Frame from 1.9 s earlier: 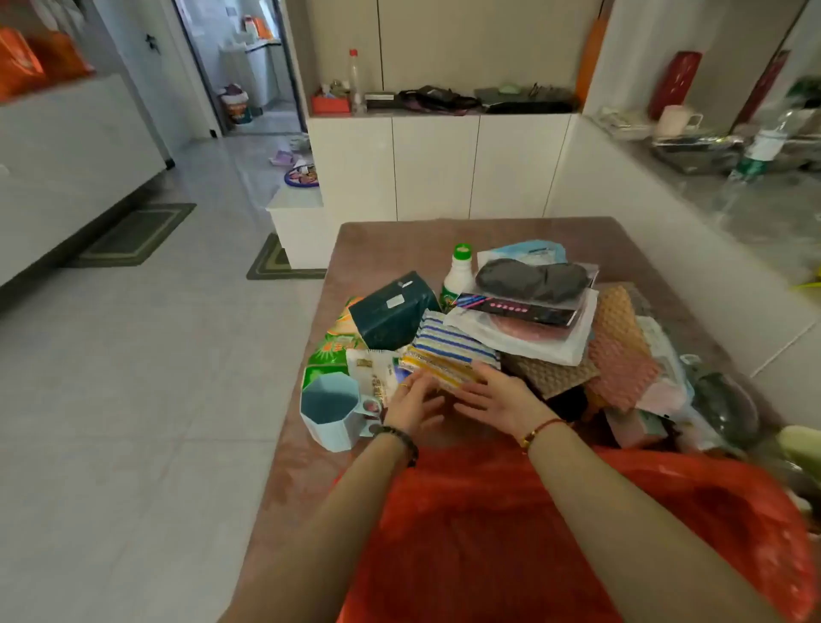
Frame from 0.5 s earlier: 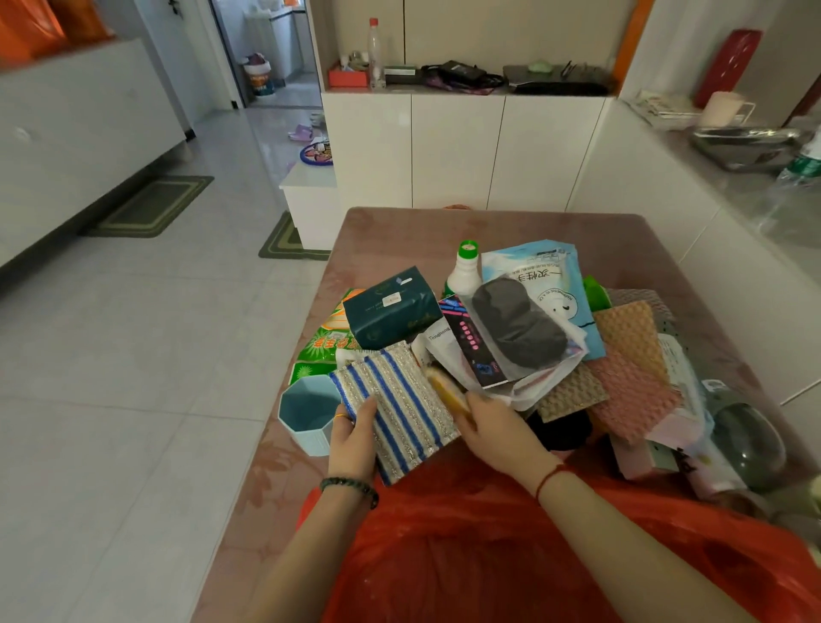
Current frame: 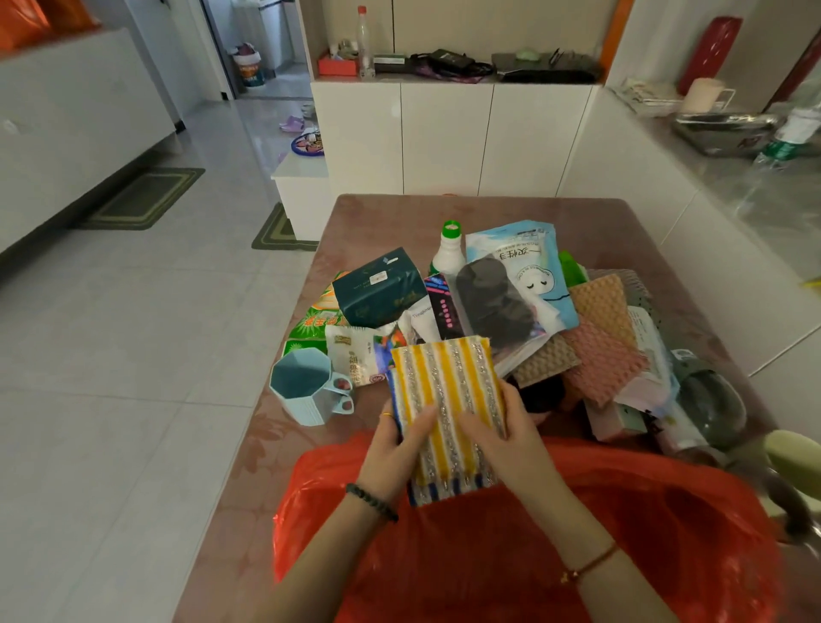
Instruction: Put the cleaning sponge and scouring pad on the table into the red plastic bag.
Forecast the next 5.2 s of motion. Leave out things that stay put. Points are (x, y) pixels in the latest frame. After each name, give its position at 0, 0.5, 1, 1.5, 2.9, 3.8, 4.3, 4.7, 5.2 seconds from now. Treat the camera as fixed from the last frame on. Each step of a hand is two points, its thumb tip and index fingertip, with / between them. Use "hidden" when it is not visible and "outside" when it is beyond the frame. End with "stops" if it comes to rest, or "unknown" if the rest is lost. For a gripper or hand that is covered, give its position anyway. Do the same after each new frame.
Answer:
blue striped sponge: (439, 430) (415, 595) (358, 592) hidden hidden hidden hidden hidden hidden
yellow striped sponge: (448, 409) (419, 559) (377, 500) stops
orange scouring pad: (602, 308) (602, 308) (602, 308) (602, 308) (478, 386) (505, 298) (508, 266) (499, 278) (467, 400)
gold-brown scouring pad: (545, 361) (545, 361) (545, 361) (545, 361) (541, 369) (571, 305) (576, 260) (571, 272) hidden
purple scouring pad: (625, 283) (625, 283) (625, 283) (625, 283) (625, 283) (625, 283) (596, 292) (647, 210) (496, 416)
red plastic bag: (526, 540) (538, 549) (517, 542) (507, 531) stops
left hand: (432, 408)/(430, 390) (332, 473)/(334, 445) (377, 465)/(376, 399) (553, 384)/(546, 371) (479, 366)/(452, 358) (582, 278)/(538, 280) (576, 238)/(559, 235) (585, 247)/(541, 248) (466, 338)/(467, 355)
right hand: (455, 412)/(462, 380) (422, 551)/(414, 537) (425, 481)/(421, 482) (620, 376)/(621, 373) (556, 343)/(560, 341) (664, 274)/(672, 264) (607, 286)/(602, 259) (668, 187)/(655, 185) (505, 403)/(523, 348)

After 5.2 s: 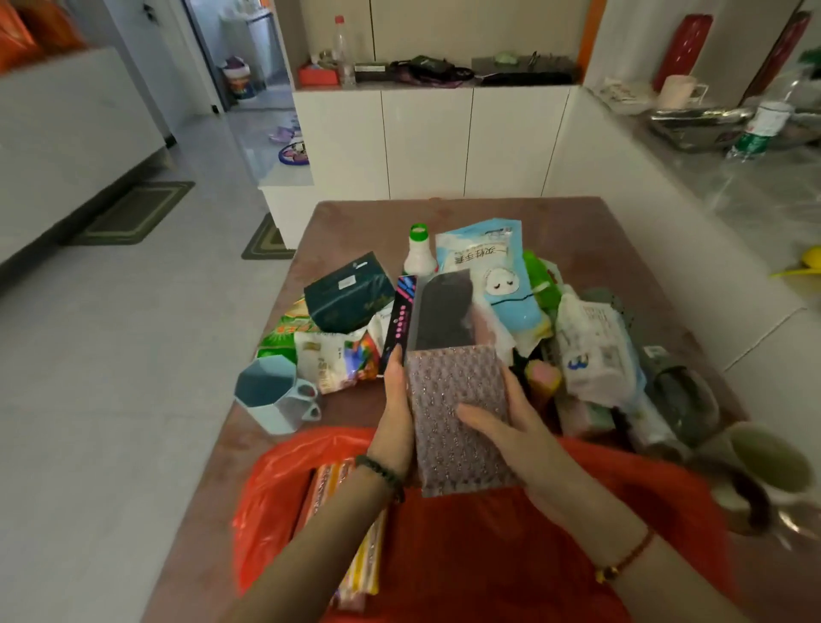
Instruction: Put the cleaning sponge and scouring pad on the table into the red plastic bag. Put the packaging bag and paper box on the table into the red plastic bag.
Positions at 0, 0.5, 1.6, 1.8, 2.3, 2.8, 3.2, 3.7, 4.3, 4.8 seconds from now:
orange scouring pad: (441, 393) (387, 556) (414, 513) (411, 489) (411, 489) (411, 489) (411, 489) (411, 489) (411, 489) hidden
purple scouring pad: (460, 417) (465, 542) (490, 524) (490, 527) (490, 527) (490, 527) (490, 527) (490, 527) (490, 527) hidden
flat black box with pink dots: (399, 321) (399, 321) (399, 321) (399, 321) (405, 318) (306, 332) (280, 328) (349, 429) (318, 509) (342, 480)
black eye mask in clear packet: (444, 312) (444, 312) (444, 312) (444, 312) (444, 305) (363, 321) (339, 310) (388, 430) (366, 541) (400, 500)
white packet with pink round pad: (488, 331) (488, 331) (488, 331) (488, 331) (488, 331) (444, 343) (467, 292) (504, 423) (498, 601) (522, 518)
left hand: (410, 340)/(425, 357) (387, 506)/(381, 493) (416, 492)/(433, 467) (403, 373)/(415, 364) (407, 335)/(388, 332) (342, 318)/(333, 325) (315, 313)/(306, 317) (389, 447)/(388, 436) (343, 529)/(336, 517) (364, 486)/(327, 423)
right hand: (451, 404)/(474, 348) (441, 541)/(459, 539) (489, 506)/(495, 485) (492, 365)/(491, 353) (446, 306)/(450, 308) (454, 342)/(491, 306) (482, 290)/(491, 274) (541, 454)/(530, 404) outside/(503, 590) (546, 537)/(580, 513)

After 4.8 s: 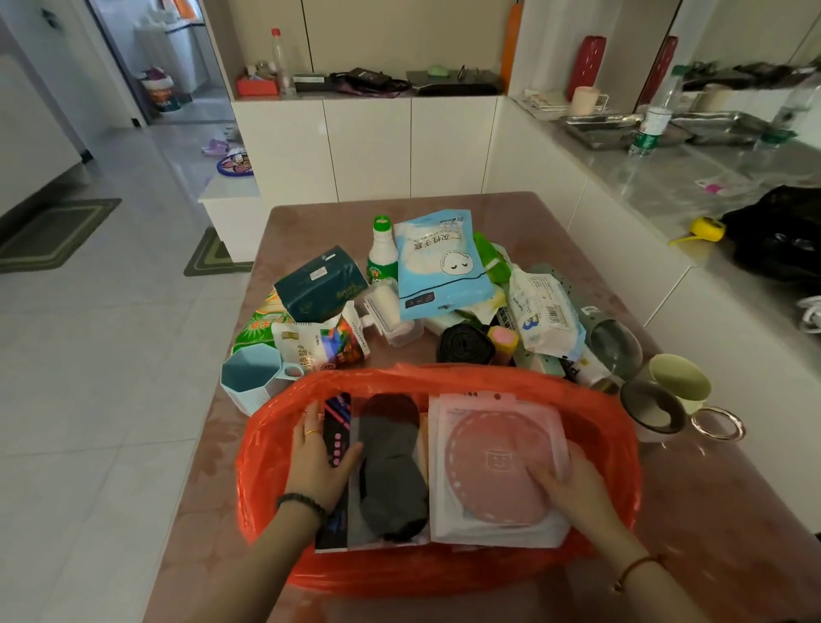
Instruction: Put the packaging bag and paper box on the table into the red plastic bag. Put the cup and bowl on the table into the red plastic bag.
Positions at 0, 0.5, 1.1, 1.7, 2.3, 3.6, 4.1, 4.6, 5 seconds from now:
flat black box with pink dots: (336, 452) (363, 461) stops
white packet with pink round pad: (498, 468) (452, 495) stops
blue disposable glove packet: (440, 262) (440, 262) (440, 262) (439, 257) (505, 366) (531, 482) stops
red plastic bag: (439, 478) (467, 497) (469, 478) (436, 403) (436, 403) (456, 490) (461, 482) stops
left hand: (362, 444)/(321, 395) (353, 589)/(348, 613) (377, 531)/(377, 500) (401, 293)/(401, 289) (471, 379)/(462, 360) (444, 560)/(423, 526) (379, 607)/(392, 550) (270, 394)/(210, 346) (283, 384)/(235, 347)
right hand: (522, 462)/(546, 442) (591, 558)/(604, 564) (540, 458)/(559, 470) (456, 269)/(459, 268) (536, 332)/(522, 338) (632, 571)/(628, 563) (655, 466)/(648, 454) (303, 415)/(318, 345) (258, 399)/(268, 354)

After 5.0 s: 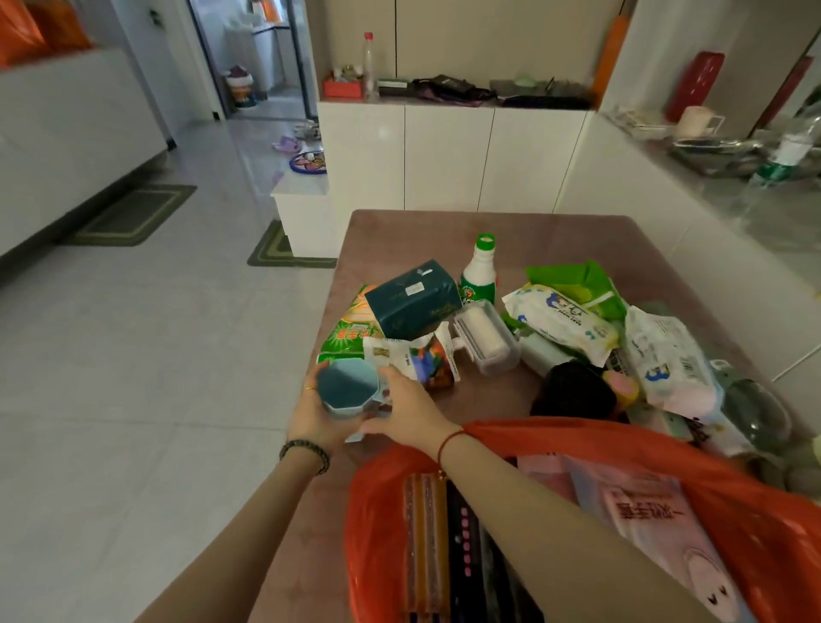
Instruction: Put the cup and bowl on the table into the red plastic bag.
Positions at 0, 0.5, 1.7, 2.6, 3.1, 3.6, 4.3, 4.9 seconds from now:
light blue mug: (349, 392) (467, 439) (445, 456) stops
smoky brown cup: outside outside outside outside (563, 530) (502, 455) (524, 450) (524, 450)
red plastic bag: (584, 527) (584, 527) (584, 527) (584, 527) (601, 560) (600, 561) (564, 509) (564, 509)
left hand: (381, 410)/(331, 361) (463, 502)/(422, 382) (630, 454)/(604, 379) outside/(763, 353) (476, 463)/(498, 384) (483, 406)/(487, 395) outside outside
right hand: (356, 425)/(366, 374) (473, 458)/(488, 407) (734, 451)/(732, 428) outside (554, 598)/(535, 464) (500, 474)/(496, 404) outside outside

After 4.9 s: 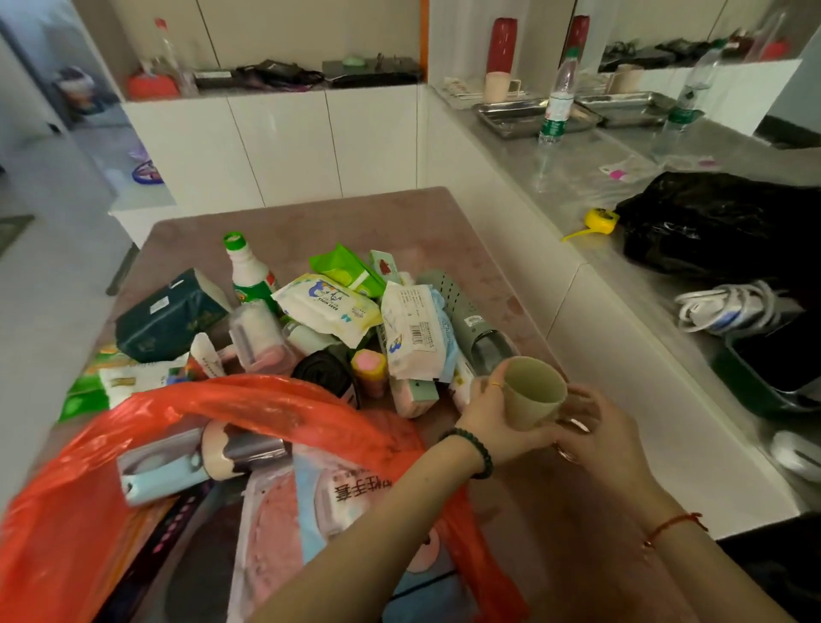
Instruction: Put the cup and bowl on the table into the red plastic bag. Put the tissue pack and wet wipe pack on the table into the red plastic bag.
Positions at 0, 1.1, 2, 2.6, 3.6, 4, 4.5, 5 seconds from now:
pale green mug with ring handle: (532, 392) (345, 439) stops
black garbage bag roll: (325, 375) (325, 375) (303, 370) (83, 588) (27, 616) stops
small pink roll with yellow band: (369, 371) (369, 371) (369, 371) (369, 371) (369, 371) (352, 358) (170, 544) (152, 528)
red plastic bag: (257, 514) (281, 554) (260, 530) (293, 533) (256, 522) (256, 522) (310, 531) (299, 533)
left hand: (562, 432)/(507, 356) (198, 432)/(226, 408) (147, 444)/(155, 410) (47, 533)/(59, 472) (157, 348)/(158, 315) (247, 371)/(248, 332) (124, 444)/(137, 423) (122, 453)/(121, 435)
right hand: (540, 430)/(556, 391) (354, 533)/(340, 534) (294, 389)/(307, 348) (117, 514)/(94, 496) (337, 351)/(342, 323) (351, 366)/(345, 341) (174, 509)/(190, 491) (154, 513)/(183, 502)

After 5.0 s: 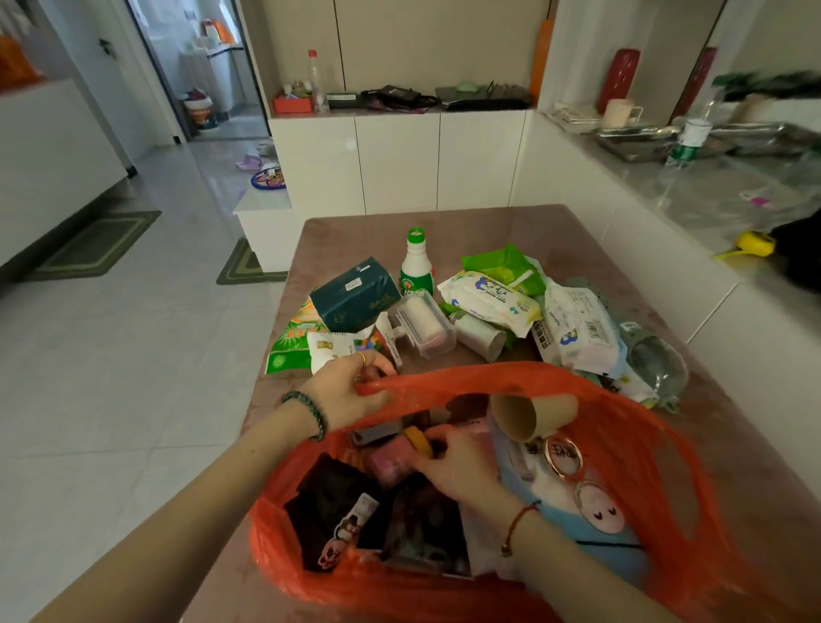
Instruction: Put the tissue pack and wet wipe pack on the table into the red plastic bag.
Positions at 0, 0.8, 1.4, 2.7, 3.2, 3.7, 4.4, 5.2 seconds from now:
white and blue wet wipe pack: (581, 328) (577, 327) (514, 450) (412, 506) (412, 506) (412, 506) (412, 506) hidden
white and yellow baby wipe pack: (490, 302) (490, 302) (490, 302) (491, 303) (503, 287) (549, 439) (513, 488) (512, 417)
red plastic bag: (481, 495) (452, 473) (452, 473) (452, 473) (452, 473) (452, 473) (469, 483) (488, 399)
left hand: (395, 388)/(399, 373) (550, 301)/(539, 292) (542, 380)/(520, 370) (472, 275)/(454, 284) (488, 258)/(510, 271) (552, 378)/(529, 353) (455, 362)/(463, 372) (483, 254)/(483, 274)
right hand: (401, 445)/(413, 442) (575, 328)/(606, 297) (541, 419)/(538, 372) (511, 303)/(509, 311) (515, 276)/(515, 266) (560, 402)/(559, 382) (520, 467)/(521, 469) (506, 260)/(509, 261)

